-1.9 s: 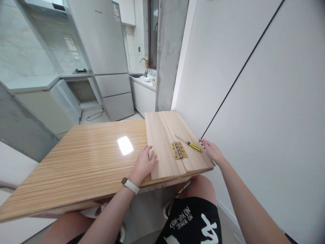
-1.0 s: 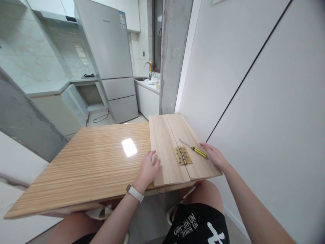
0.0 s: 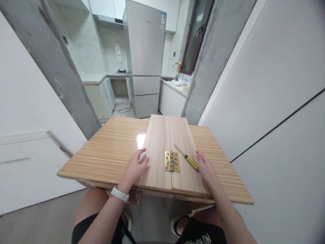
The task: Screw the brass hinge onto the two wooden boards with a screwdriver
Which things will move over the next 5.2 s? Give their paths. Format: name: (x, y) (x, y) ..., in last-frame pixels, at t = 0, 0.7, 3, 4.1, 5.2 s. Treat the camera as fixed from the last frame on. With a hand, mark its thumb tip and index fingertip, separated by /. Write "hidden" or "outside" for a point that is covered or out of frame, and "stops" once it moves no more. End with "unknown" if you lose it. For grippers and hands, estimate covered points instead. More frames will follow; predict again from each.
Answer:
two wooden boards joined by a brass hinge: (170, 147) (160, 145) stops
yellow and black screwdriver: (186, 157) (186, 157) (161, 142) (156, 141) (156, 141)
left hand: (147, 157)/(146, 150) (137, 155)/(136, 148) (148, 153)/(152, 151) (153, 149)/(154, 144) (158, 143)/(159, 140)
right hand: (199, 154)/(194, 152) (183, 153)/(183, 151) (161, 130)/(160, 140) (154, 124)/(161, 135) (157, 137)/(157, 140)

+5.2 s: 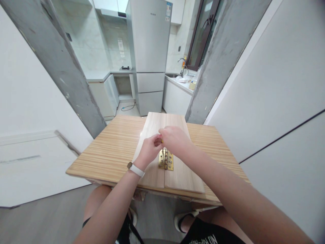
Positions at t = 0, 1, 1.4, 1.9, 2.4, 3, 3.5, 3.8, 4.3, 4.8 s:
right hand: (164, 138)/(164, 142) (163, 136)/(168, 139) (166, 138)/(167, 140) (167, 139)/(164, 143) (158, 134)/(166, 135) (163, 136)/(165, 139) (162, 139)/(163, 133) (155, 132)/(159, 132) (156, 123)/(164, 138) (154, 125)/(163, 137)

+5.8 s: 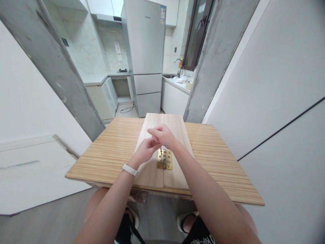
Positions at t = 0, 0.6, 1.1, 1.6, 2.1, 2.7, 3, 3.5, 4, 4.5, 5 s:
right hand: (147, 130)/(159, 139) (152, 127)/(155, 133) (154, 121)/(161, 136) (152, 124)/(159, 137) (157, 128)/(158, 136) (147, 129)/(158, 138) (148, 130)/(158, 139) (155, 128)/(157, 137) (145, 128)/(158, 137) (149, 128)/(153, 134) (155, 126)/(158, 138)

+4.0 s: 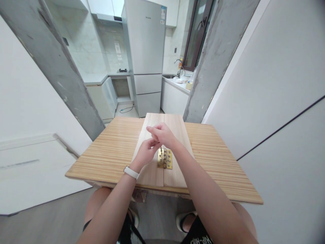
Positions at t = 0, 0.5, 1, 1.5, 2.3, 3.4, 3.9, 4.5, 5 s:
yellow and black screwdriver: (161, 144) (160, 142) (161, 137) (161, 141) (159, 137) (162, 143) (162, 144) (162, 141) (164, 136)
right hand: (146, 127)/(159, 137) (150, 127)/(154, 134) (156, 125)/(159, 137) (148, 126)/(162, 134) (153, 126)/(155, 133) (158, 128)/(160, 128) (154, 121)/(161, 135) (152, 126)/(156, 131) (159, 126)/(160, 134)

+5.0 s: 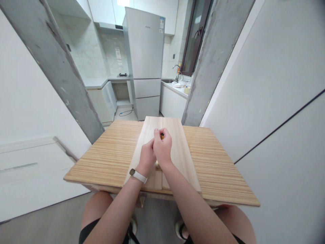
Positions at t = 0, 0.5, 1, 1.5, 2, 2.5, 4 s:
yellow and black screwdriver: (162, 138) (160, 145) (163, 140) (161, 144) (161, 141) (181, 146) (172, 146)
small metal screw: hidden hidden hidden hidden (161, 153) (155, 148) hidden
left hand: (159, 146)/(161, 143) (161, 146)/(163, 145) (160, 146)/(162, 145) (159, 150)/(162, 147) (159, 152)/(163, 151) (154, 147)/(157, 145) (157, 148)/(158, 144)
right hand: (157, 129)/(158, 137) (147, 130)/(157, 141) (155, 133)/(160, 129) (157, 124)/(159, 135) (154, 123)/(160, 136) (181, 127)/(185, 143) (178, 128)/(176, 139)

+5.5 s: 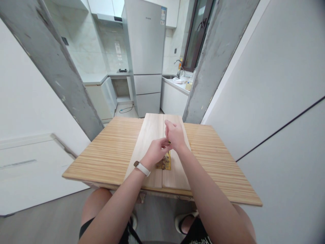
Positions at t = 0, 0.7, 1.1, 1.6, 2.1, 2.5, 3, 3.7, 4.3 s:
left hand: (171, 147)/(173, 145) (169, 144)/(171, 139) (168, 147)/(171, 141) (170, 143)/(172, 138) (168, 143)/(169, 140) (168, 147)/(170, 145) (171, 144)/(171, 139) (168, 145)/(171, 143) (171, 143)/(173, 136)
right hand: (165, 120)/(170, 132) (168, 121)/(169, 130) (169, 122)/(170, 136) (161, 124)/(173, 134) (165, 125)/(167, 129) (171, 124)/(171, 136) (160, 127)/(172, 136) (170, 126)/(170, 137) (165, 124)/(174, 134)

